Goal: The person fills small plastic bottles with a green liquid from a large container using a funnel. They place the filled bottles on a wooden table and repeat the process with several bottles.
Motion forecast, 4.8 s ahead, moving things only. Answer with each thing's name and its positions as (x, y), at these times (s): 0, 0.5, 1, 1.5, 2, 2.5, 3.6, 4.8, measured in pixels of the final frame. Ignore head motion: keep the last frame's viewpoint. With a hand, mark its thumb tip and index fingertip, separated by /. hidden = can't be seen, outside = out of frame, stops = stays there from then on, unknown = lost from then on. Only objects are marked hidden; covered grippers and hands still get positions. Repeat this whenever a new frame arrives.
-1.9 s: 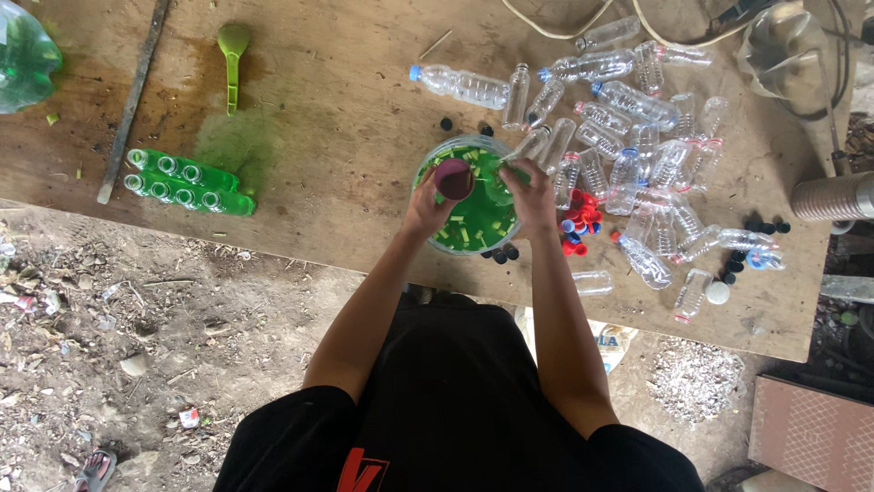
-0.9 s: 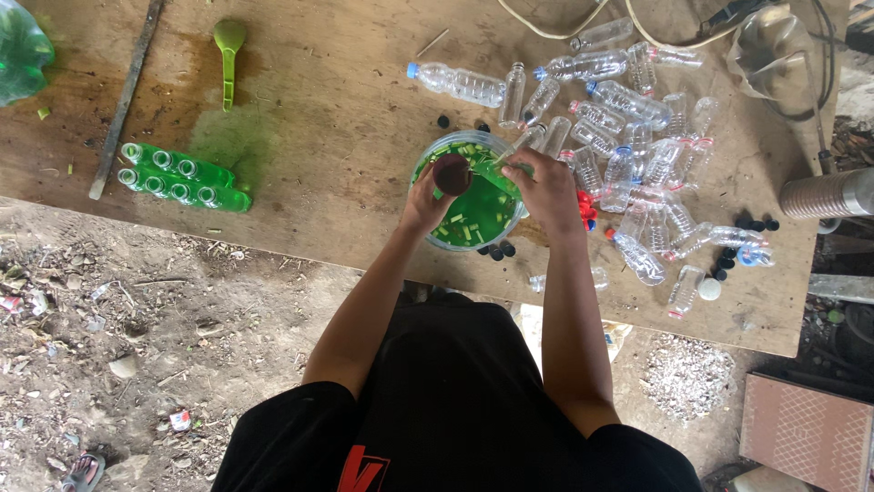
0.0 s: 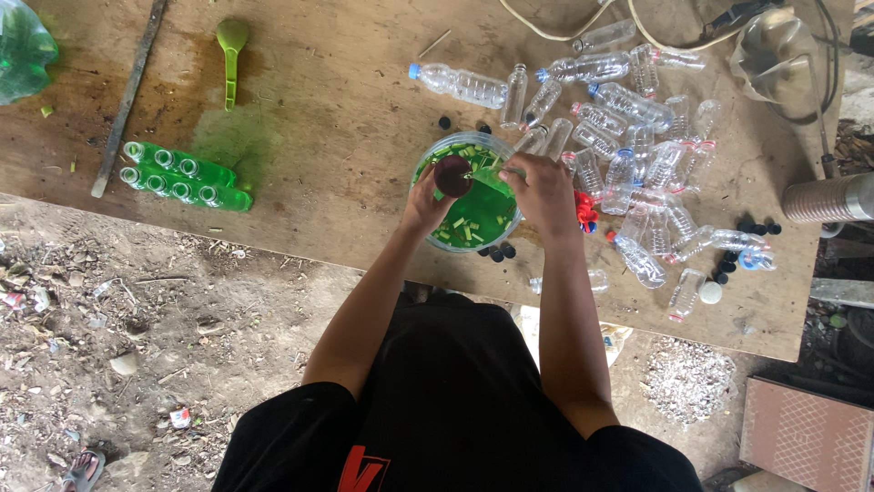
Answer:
small purple funnel: (453, 175) (454, 175) (455, 177) (456, 178) (455, 179) (455, 179) (452, 178) (487, 174)
clear plastic scooping cup: (493, 172) (494, 174) (492, 174) (492, 174) (492, 174) (491, 173) (476, 208) (433, 210)
right hand: (502, 173)/(508, 166) (501, 174)/(507, 170) (498, 175)/(506, 171) (501, 177)/(506, 172) (499, 175)/(505, 173) (499, 175)/(503, 173) (472, 208)/(480, 194) (471, 184)/(500, 155)

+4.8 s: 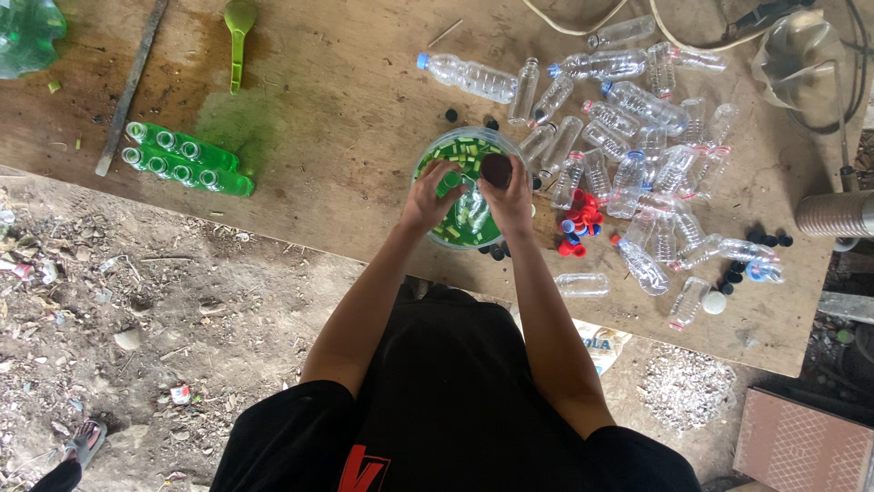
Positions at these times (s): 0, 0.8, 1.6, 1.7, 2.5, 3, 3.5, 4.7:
small purple funnel: (496, 171) (490, 189) (472, 173) stops
small clear plastic bottle: (449, 183) (446, 184) (437, 172) (430, 164) (239, 166) (235, 170) (237, 169) (213, 158)
left hand: (468, 187)/(458, 166) (464, 187)/(455, 168) (453, 175)/(444, 152) (444, 172)/(433, 143) (205, 177)/(174, 156) (213, 185)/(188, 171) (219, 186)/(196, 172) (317, 123)/(330, 115)
right hand: (478, 181)/(510, 152) (479, 200)/(502, 171) (438, 185)/(445, 160) (431, 178)/(437, 151) (219, 178)/(205, 152) (214, 178)/(199, 151) (223, 170)/(205, 151) (340, 134)/(343, 107)

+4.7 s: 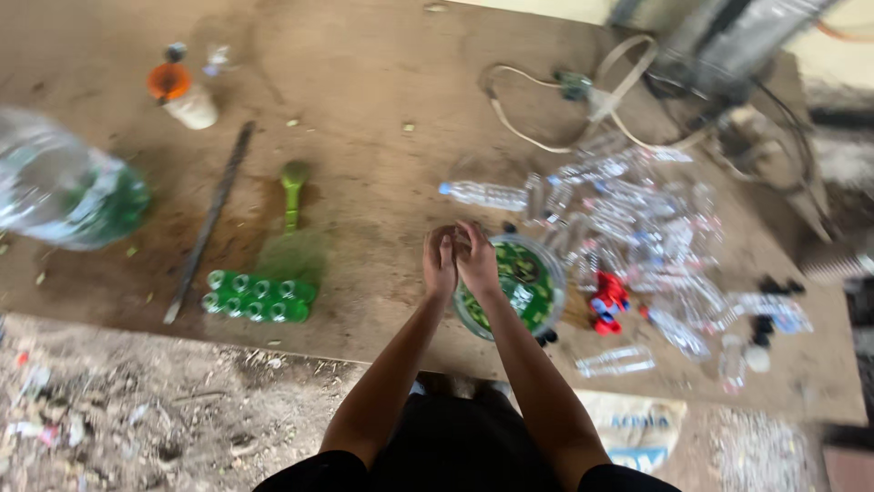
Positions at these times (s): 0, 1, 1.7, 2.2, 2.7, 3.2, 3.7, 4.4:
small clear plastic bottle: (575, 229) (575, 229) (575, 229) (566, 228) (598, 202) (553, 245) (523, 267) (525, 260)
left hand: (446, 237)/(452, 229) (622, 279)/(623, 267) (578, 236)/(559, 226) (566, 236)/(551, 235) (600, 217)/(576, 209) (551, 261)/(549, 234) (526, 280)/(513, 251) (530, 274)/(517, 245)
right hand: (458, 243)/(459, 221) (635, 293)/(645, 277) (570, 253)/(573, 242) (567, 248)/(572, 236) (614, 231)/(617, 217) (573, 270)/(573, 263) (532, 288)/(550, 272) (515, 289)/(524, 277)

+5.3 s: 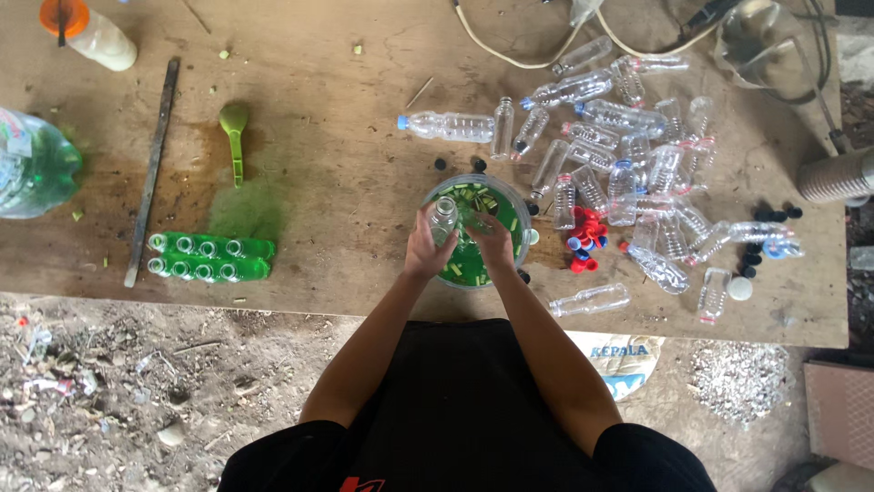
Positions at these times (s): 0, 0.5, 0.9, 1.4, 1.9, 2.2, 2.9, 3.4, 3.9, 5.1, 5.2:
clear plastic scooping cup: (478, 227) (490, 216) (490, 215) (489, 210) (491, 208) (493, 207) (499, 205) (502, 205) (509, 204) stops
right hand: (468, 229)/(476, 216) (493, 209)/(492, 202) (490, 208)/(491, 201) (489, 208)/(490, 203) (495, 205)/(498, 200) (498, 204)/(502, 197) (500, 201)/(507, 198) (504, 200)/(512, 196) (510, 201)/(517, 198) (517, 199)/(523, 188) (517, 199)/(524, 194)

